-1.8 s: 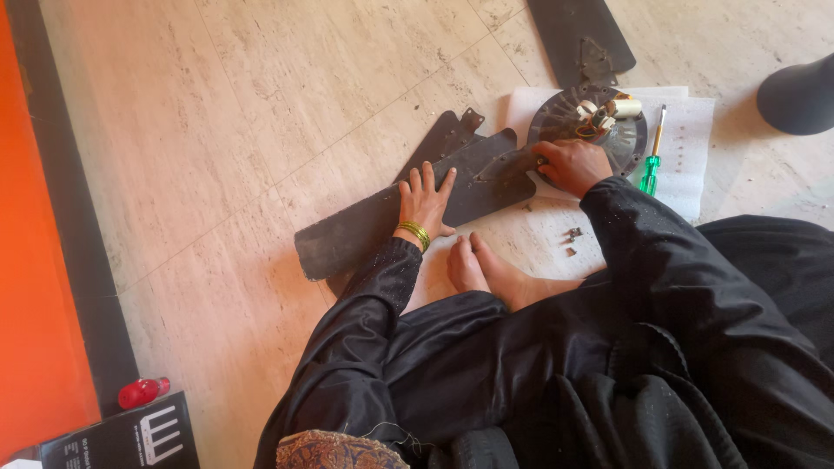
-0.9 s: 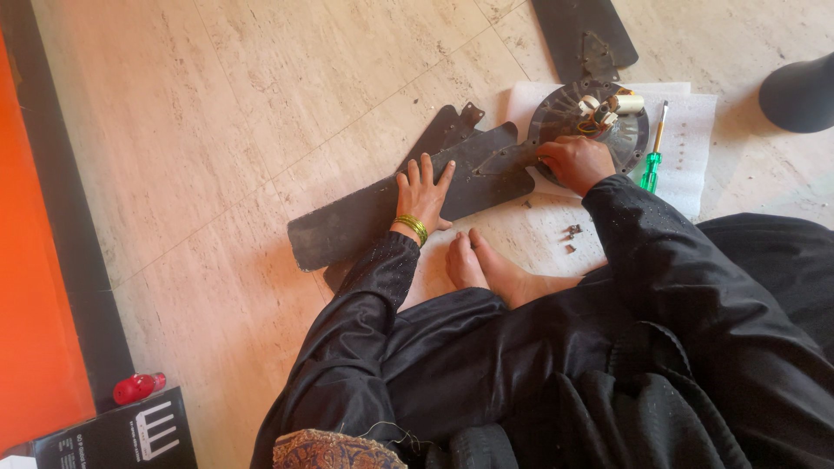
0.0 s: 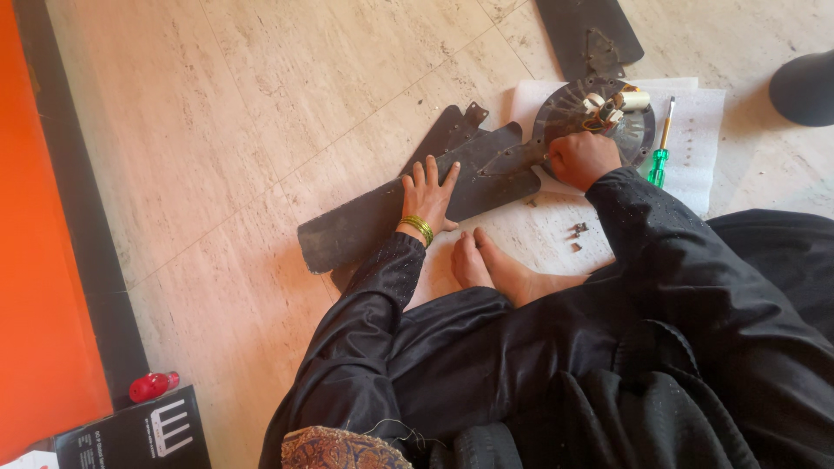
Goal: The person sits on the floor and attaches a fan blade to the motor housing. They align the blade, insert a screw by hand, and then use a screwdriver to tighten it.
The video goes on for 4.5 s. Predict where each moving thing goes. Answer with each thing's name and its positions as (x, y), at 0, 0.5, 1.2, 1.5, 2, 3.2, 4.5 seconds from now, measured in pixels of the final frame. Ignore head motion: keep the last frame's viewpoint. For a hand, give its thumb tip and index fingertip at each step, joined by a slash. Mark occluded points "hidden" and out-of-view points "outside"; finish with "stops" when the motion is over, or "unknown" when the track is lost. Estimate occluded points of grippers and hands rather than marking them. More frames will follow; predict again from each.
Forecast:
right hand: (558, 153)/(557, 157) (549, 155)/(552, 150) (543, 158)/(551, 149) (543, 156)/(555, 152) (542, 150)/(563, 158) (551, 159)/(554, 150) (545, 213)/(544, 211)

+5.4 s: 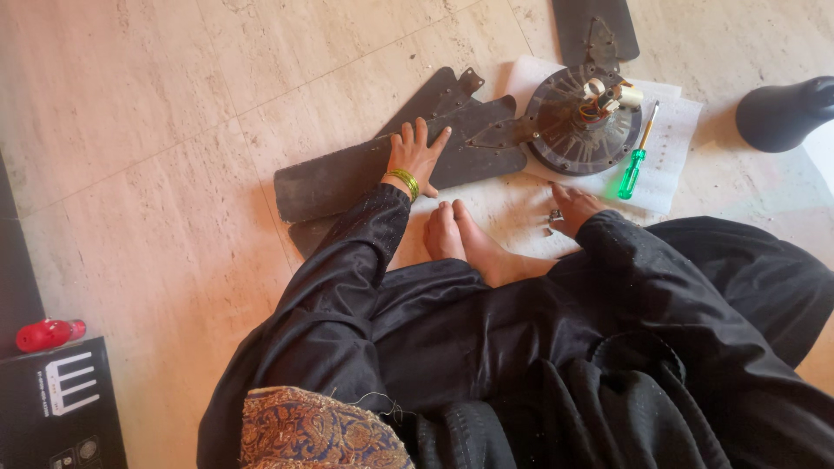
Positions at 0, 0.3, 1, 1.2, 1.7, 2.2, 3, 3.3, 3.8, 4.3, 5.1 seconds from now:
small metal screw: hidden hidden hidden hidden (533, 215) (534, 216) (532, 182) (542, 155) (532, 118) hidden hidden
right hand: (552, 224)/(554, 184) (564, 199)/(555, 184) (542, 225)/(542, 206) (544, 221)/(542, 212) (540, 213)/(532, 211) (539, 218)/(533, 219) (532, 186)/(524, 183) (543, 160)/(537, 152) (537, 118)/(531, 110) (539, 115)/(534, 110) (528, 119)/(534, 119)

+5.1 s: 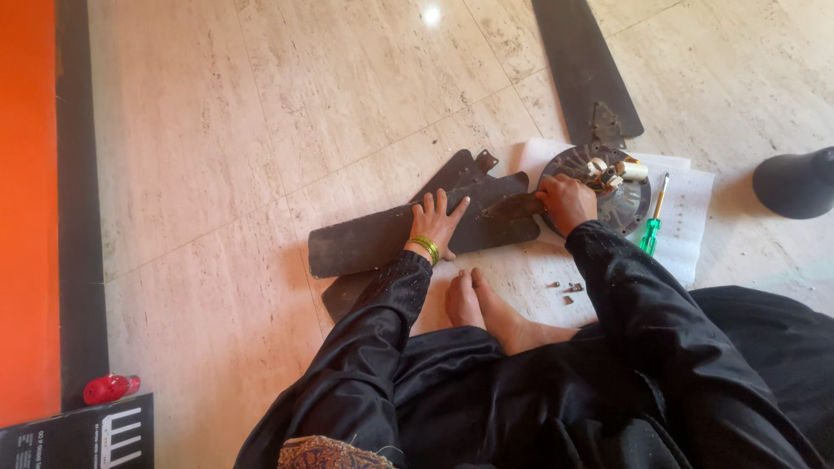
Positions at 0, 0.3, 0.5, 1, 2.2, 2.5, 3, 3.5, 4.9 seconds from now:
right hand: (538, 193)/(544, 194) (543, 189)/(544, 192) (540, 190)/(543, 190) (537, 194)/(544, 180) (540, 189)/(545, 187) (539, 192)/(545, 181) stops

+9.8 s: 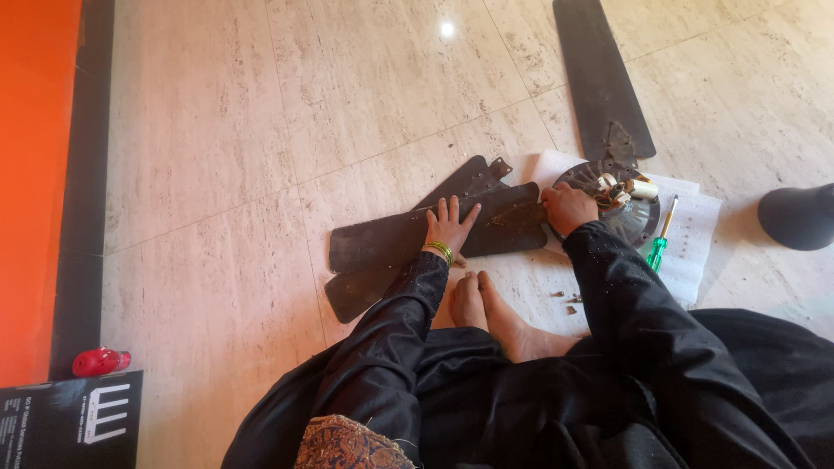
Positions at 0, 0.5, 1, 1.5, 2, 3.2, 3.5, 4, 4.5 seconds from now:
dusty black fan blade with ornate bracket: (437, 232) (441, 239) (444, 231) (456, 199) (463, 181) (461, 180) (467, 165) (485, 137) (524, 71)
round black fan motor housing: (606, 205) (606, 205) (593, 211) (595, 215) (597, 216) (593, 215) (591, 213) (605, 196) (589, 190)
left hand: (462, 268)/(478, 202) (459, 266)/(475, 203) (456, 266)/(474, 204) (451, 245)/(454, 186) (451, 228)/(443, 179) (501, 244)/(492, 201) (514, 229)/(472, 220) (522, 197)/(487, 198) (525, 144)/(504, 145)
right hand: (547, 201)/(545, 200) (609, 212)/(602, 190) (606, 195)/(603, 182) (606, 200)/(616, 192) (606, 199)/(629, 204) (606, 208)/(610, 190) (615, 222)/(624, 196) (625, 217)/(626, 187) (637, 235)/(636, 205)

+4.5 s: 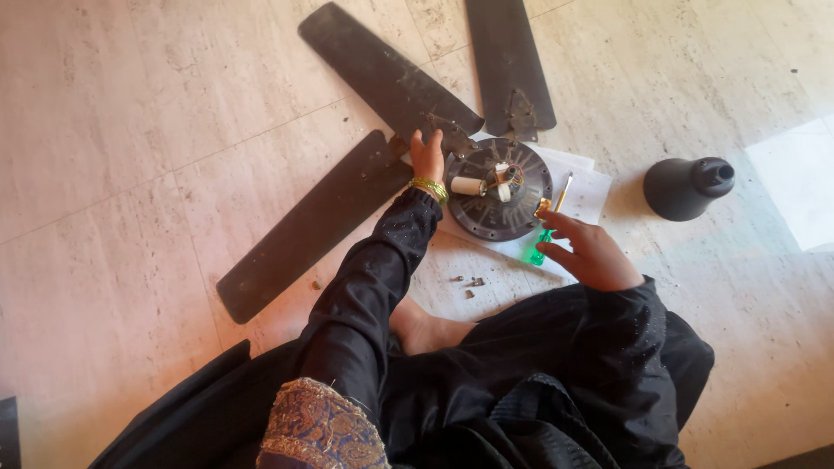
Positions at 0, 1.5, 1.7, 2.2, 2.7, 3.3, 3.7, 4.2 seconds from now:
dusty black fan blade with ornate bracket: (388, 81) (450, 202) (450, 202) (450, 202) (450, 202) (450, 202) (450, 202) (485, 164)
black fan blade with rivets: (315, 224) (337, 233) (319, 245) (381, 287) (390, 293) (393, 291) (389, 284) (384, 274)
round black fan motor housing: (498, 189) (494, 227) (494, 227) (494, 227) (494, 227) (500, 220) (499, 214) (498, 212)
left hand: (437, 131)/(419, 130) (340, 198)/(319, 194) (326, 195)/(302, 203) (390, 232)/(369, 243) (399, 243)/(388, 257) (400, 242)/(386, 252) (393, 235)/(378, 247) (392, 229)/(379, 235)
right hand: (537, 247)/(538, 212) (510, 283)/(510, 261) (510, 294)/(512, 275) (503, 297)/(502, 279) (494, 302)/(495, 286) (504, 254)/(517, 256) (499, 253)/(513, 255) (490, 252)/(502, 258)

